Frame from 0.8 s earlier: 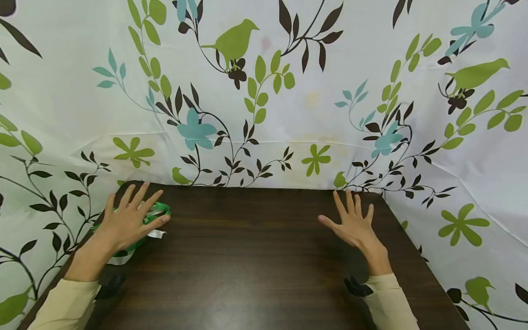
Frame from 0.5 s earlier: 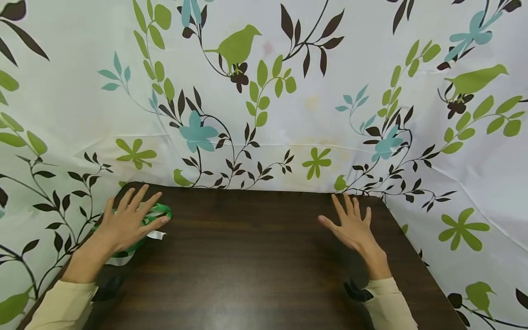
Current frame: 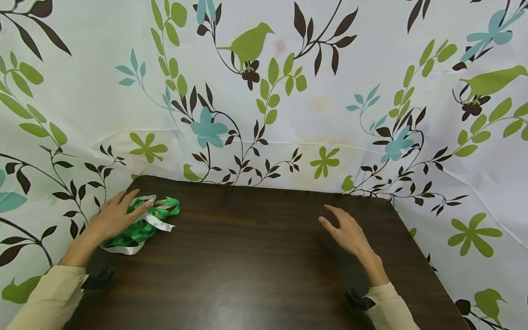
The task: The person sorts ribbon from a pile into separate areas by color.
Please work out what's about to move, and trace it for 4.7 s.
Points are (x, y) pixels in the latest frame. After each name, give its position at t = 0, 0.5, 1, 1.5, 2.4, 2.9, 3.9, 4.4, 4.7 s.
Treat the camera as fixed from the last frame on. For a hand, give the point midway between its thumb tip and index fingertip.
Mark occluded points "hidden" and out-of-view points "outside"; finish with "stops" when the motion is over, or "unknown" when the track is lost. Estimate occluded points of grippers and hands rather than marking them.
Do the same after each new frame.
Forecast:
white ribbon: (153, 219) (158, 217) (179, 225) (216, 236) (252, 256) (254, 256) (249, 233) (251, 219) (257, 211)
white ribbon: (124, 249) (129, 251) (148, 258) (179, 264) (206, 271) (203, 270) (252, 251) stops
green satin ribbon: (143, 228) (149, 232) (169, 239) (207, 248) (251, 264) (249, 263) (231, 255) stops
green satin ribbon: (169, 206) (175, 208) (199, 218) (237, 232) (268, 261) (265, 265) (258, 264) stops
green satin ribbon: (132, 236) (140, 240) (161, 245) (198, 254) (234, 268) (250, 237) (242, 239) stops
left hand: (136, 198) (152, 208) (179, 215) (219, 226) (256, 249) (242, 261) (221, 233) (207, 224) (199, 215)
right hand: (323, 213) (311, 221) (306, 228) unknown

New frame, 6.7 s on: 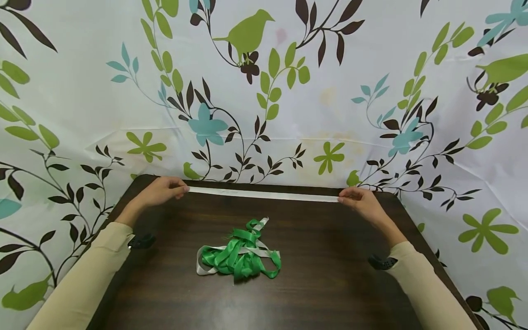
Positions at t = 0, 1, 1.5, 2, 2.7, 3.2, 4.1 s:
left hand: (180, 192) (186, 190) (180, 185) (189, 192) (230, 231) (238, 246) (242, 252)
right hand: (340, 199) (335, 197) (339, 195) (320, 205) (261, 243) (253, 256) (253, 253)

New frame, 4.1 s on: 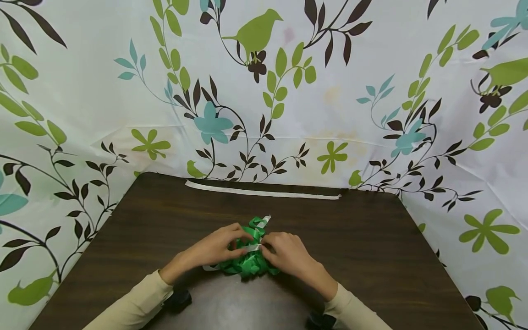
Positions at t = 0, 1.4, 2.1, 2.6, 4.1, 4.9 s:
white ribbon: (253, 247) (255, 243) (251, 226) (246, 219) (261, 212) (262, 200)
left hand: (247, 250) (230, 246) (200, 223) (177, 208) (161, 204) (163, 193)
right hand: (257, 251) (277, 249) (299, 237) (306, 235) (357, 226) (358, 209)

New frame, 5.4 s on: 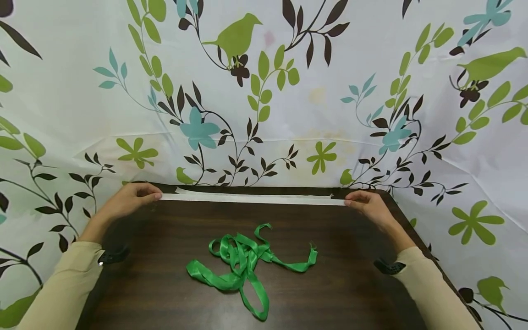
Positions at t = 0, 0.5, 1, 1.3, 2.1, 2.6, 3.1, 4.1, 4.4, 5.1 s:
green satin ribbon: (230, 274) (230, 274) (230, 274) (230, 274) (230, 274) (230, 274) (230, 274) (256, 247) (256, 247) (260, 238)
left hand: (154, 197) (160, 195) (164, 196) (165, 197) (159, 184) (197, 206) (244, 234) (254, 243) (250, 244) (235, 234)
right hand: (346, 202) (344, 204) (339, 202) (336, 203) (338, 194) (314, 201) (286, 217) (259, 242) (262, 251) (283, 249)

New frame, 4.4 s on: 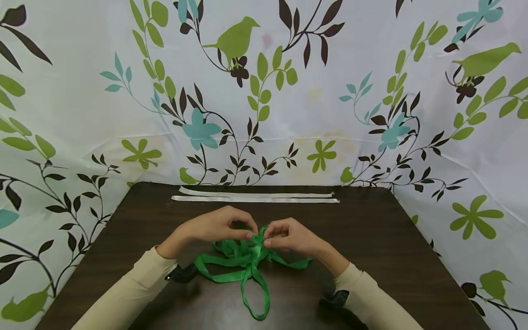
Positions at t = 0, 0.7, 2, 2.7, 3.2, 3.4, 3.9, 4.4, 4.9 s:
green satin ribbon: (257, 243) (261, 234) (267, 222) (267, 217) (261, 216) stops
green satin ribbon: (254, 275) (254, 275) (298, 263) (349, 256) (357, 255) (359, 254) (353, 251) stops
left hand: (251, 239) (236, 229) (173, 204) (150, 203) (136, 205) (130, 206) (124, 208) (129, 210) (131, 213)
right hand: (263, 246) (284, 244) (336, 241) (367, 233) (382, 228) (387, 226) (393, 221) (388, 219) (379, 220)

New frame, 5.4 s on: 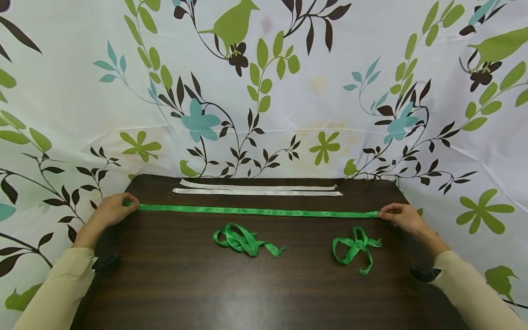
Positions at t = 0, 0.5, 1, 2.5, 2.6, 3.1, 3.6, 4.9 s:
green satin ribbon: (243, 240) (243, 240) (243, 240) (243, 240) (243, 240) (243, 238) (251, 233) (258, 225)
left hand: (129, 206) (123, 198) (104, 192) (225, 226) (227, 227) (232, 224) (244, 218) (234, 227)
right hand: (382, 214) (390, 207) (378, 205) (302, 226) (299, 226) (282, 229) (258, 230) (277, 226)

